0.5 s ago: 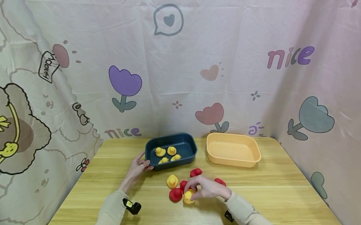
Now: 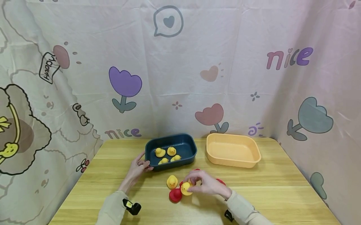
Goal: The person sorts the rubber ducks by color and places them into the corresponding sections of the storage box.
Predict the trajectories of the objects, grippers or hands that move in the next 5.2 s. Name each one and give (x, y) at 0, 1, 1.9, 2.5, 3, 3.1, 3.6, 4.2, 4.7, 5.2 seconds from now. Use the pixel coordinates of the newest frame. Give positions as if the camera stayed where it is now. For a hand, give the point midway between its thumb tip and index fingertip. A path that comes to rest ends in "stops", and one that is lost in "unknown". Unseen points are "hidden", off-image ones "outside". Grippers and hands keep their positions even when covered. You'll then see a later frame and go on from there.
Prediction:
yellow rubber duck: (186, 189) (187, 157) (185, 140) (183, 142) (183, 143) (183, 144) (183, 144) (183, 147) stops
right hand: (181, 189) (183, 156) (180, 140) (178, 141) (177, 143) (177, 143) (177, 143) (179, 143) (180, 154) (176, 173)

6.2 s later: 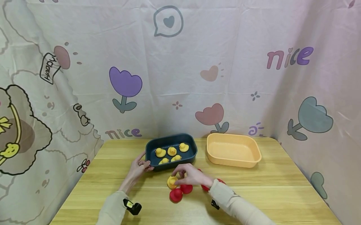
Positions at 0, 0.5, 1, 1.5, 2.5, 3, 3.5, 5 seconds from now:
yellow rubber duck: (172, 182) (172, 182) (172, 182) (172, 182) (172, 183) (172, 181) (172, 175) (188, 150)
right hand: (169, 182) (168, 184) (167, 185) (167, 185) (166, 186) (166, 183) (167, 176) (184, 151)

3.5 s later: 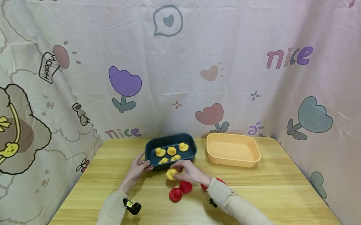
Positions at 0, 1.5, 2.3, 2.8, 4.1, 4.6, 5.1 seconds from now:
yellow rubber duck: (172, 174) (188, 150) (188, 152) (188, 155) (188, 155) (187, 155) (180, 155)
dark blue plastic tray: (171, 151) (171, 151) (171, 151) (171, 151) (171, 151) (170, 151) (163, 151)
left hand: (142, 157) (142, 157) (142, 157) (142, 157) (142, 157) (141, 157) (133, 157)
right hand: (167, 176) (184, 151) (184, 152) (186, 151) (196, 160) (198, 161) (201, 161)

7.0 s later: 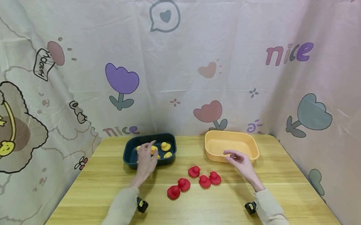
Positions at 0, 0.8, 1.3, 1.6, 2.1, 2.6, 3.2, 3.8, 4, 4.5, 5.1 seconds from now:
light orange plastic tray: (231, 148) (231, 148) (222, 149) (211, 148) (206, 149) stops
left hand: (151, 147) (203, 144) (193, 147) (185, 148) (178, 149) stops
right hand: (223, 157) (235, 158) (232, 159) (225, 161) (209, 166) (198, 169) (194, 171) (192, 172) (191, 172) (191, 174) (191, 175)

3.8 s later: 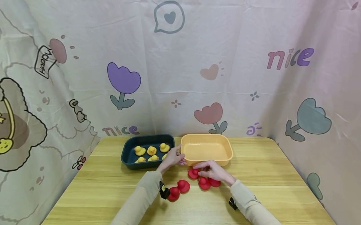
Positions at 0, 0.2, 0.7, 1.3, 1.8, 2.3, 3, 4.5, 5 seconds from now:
red rubber duck: (193, 173) (193, 173) (194, 174) (194, 176) (194, 174) (195, 171) (198, 164) (195, 145) (193, 146)
right hand: (192, 174) (192, 173) (192, 175) (191, 177) (191, 175) (192, 173) (196, 166) (191, 145) (190, 146)

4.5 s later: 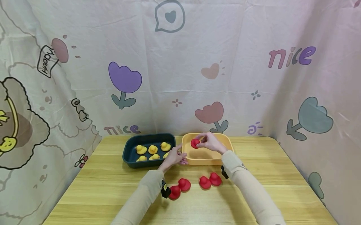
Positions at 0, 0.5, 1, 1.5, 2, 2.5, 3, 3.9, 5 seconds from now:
right hand: (192, 144) (191, 145) (191, 145) (190, 144) (194, 148) (200, 159) (207, 169) (210, 175) (209, 179)

